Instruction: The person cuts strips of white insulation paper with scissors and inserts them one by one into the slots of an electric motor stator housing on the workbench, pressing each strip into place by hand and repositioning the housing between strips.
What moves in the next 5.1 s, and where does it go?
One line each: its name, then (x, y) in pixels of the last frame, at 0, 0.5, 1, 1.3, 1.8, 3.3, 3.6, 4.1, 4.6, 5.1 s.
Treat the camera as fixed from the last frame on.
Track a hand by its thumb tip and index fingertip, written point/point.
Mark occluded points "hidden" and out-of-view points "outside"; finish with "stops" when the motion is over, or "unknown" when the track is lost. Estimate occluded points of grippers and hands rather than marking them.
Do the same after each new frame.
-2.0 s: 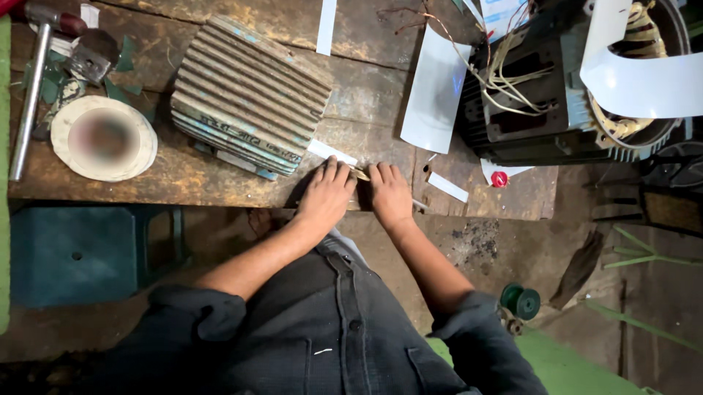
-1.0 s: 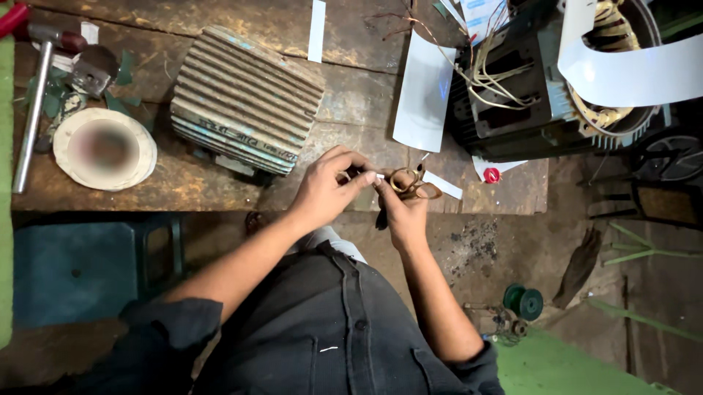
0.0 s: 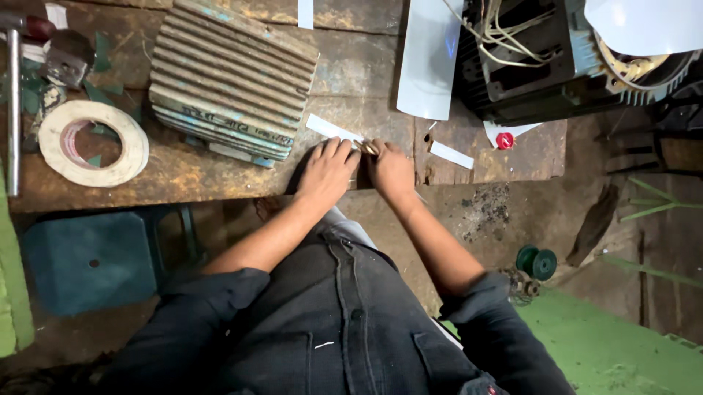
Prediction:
gold-handled scissors: (372, 150) (372, 149) (392, 124) stops
white insulation paper strip: (334, 131) (334, 129) (320, 132) (371, 119) (330, 95) hidden (302, 86) hidden hidden hidden
small finned stator housing: (234, 83) (234, 83) (234, 83) (234, 83) (241, 71) (239, 71) (237, 71) (239, 70) (233, 67) (288, 74)
left hand: (346, 167)/(353, 154) (351, 163)/(353, 154) (361, 144)/(371, 130) (371, 117)/(371, 105) (281, 58)/(245, 19) (274, 61)/(242, 21) (273, 60)/(239, 21) (275, 61)/(241, 20) (243, 119)/(134, 52) (234, 145)/(194, 119)
right hand: (366, 152)/(371, 144) (375, 143)/(373, 130) (390, 129)/(407, 108) (370, 129)/(387, 104) (328, 101)/(330, 85) (306, 99)/(302, 80) (322, 105)/(314, 92) (304, 102)/(303, 84) (308, 94)/(297, 78) (332, 81)/(324, 71)

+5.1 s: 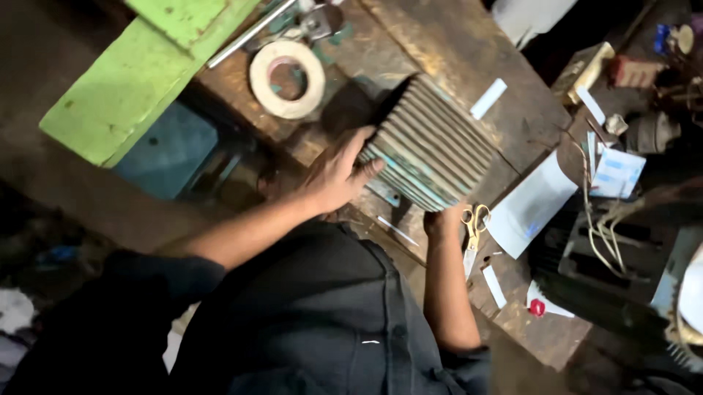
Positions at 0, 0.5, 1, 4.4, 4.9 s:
small finned stator housing: (428, 145) (436, 154) (440, 165) hidden hidden
left hand: (382, 167)/(367, 128) (357, 119)/(357, 104) (384, 117)/(394, 109) unknown
right hand: (452, 173)/(449, 162) (477, 198)/(467, 186) (477, 202)/(465, 190) (382, 188)/(400, 158) (393, 240)/(402, 216)

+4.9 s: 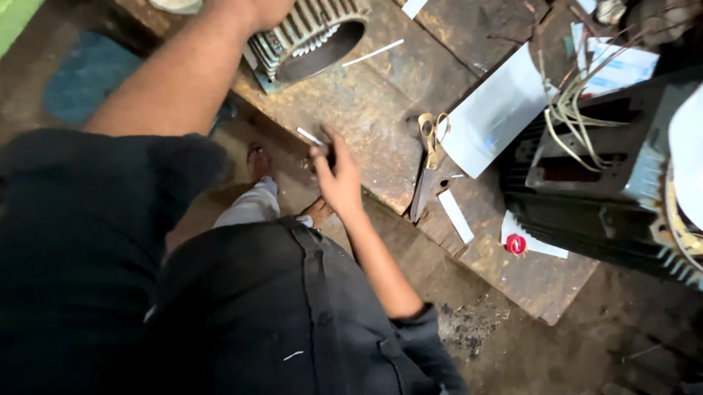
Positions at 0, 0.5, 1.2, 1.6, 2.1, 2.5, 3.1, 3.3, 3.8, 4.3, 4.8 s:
small finned stator housing: hidden (295, 9) outside stops
right hand: (313, 147)/(324, 120) (354, 160)/(358, 143) (384, 134)/(390, 130) (385, 135)/(394, 129) (392, 149)/(403, 144) (389, 149)/(399, 143) (390, 149)/(400, 145) (393, 152)/(404, 150) (388, 128)/(397, 120) stops

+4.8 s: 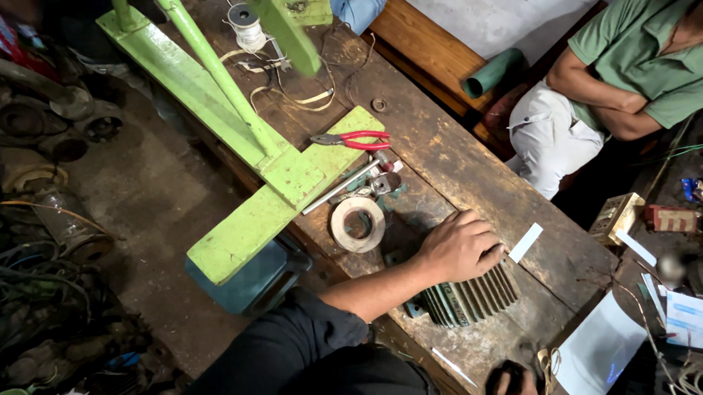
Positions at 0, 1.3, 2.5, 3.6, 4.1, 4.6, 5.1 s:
left hand: (499, 251)/(490, 245) (500, 251)/(492, 245) (502, 251)/(494, 246) (471, 229)/(450, 209) (450, 218)/(436, 222) (475, 240)/(452, 218) (469, 228)/(433, 224)
right hand: (509, 357)/(514, 348) (505, 362)/(511, 356) (505, 374)/(513, 369) stops

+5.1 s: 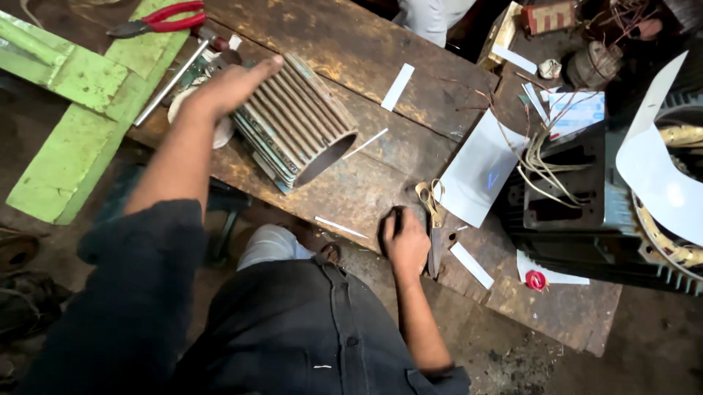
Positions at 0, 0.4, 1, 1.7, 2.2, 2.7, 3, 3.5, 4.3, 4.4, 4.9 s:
left hand: (280, 62)/(268, 81) (278, 64)/(270, 61) (278, 64)/(272, 66) (265, 52)/(269, 70) (256, 49)/(249, 80) (250, 51)/(247, 82) (248, 49)/(244, 78) (260, 43)/(262, 67) (253, 44)/(257, 63) stops

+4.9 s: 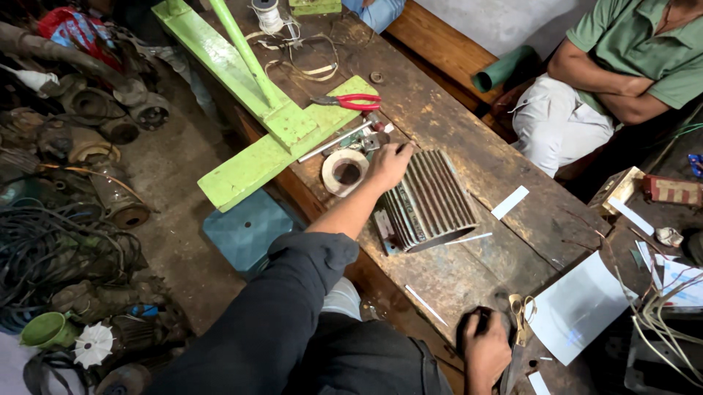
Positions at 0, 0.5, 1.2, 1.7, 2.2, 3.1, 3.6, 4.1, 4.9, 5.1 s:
left hand: (413, 142)/(406, 152) (413, 143)/(406, 152) (413, 143)/(405, 152) (413, 144)/(404, 152) (416, 142)/(407, 153) (415, 143)/(409, 155) (415, 143)/(405, 156) (415, 143)/(404, 156) (397, 163)/(381, 185) (398, 160)/(388, 177)

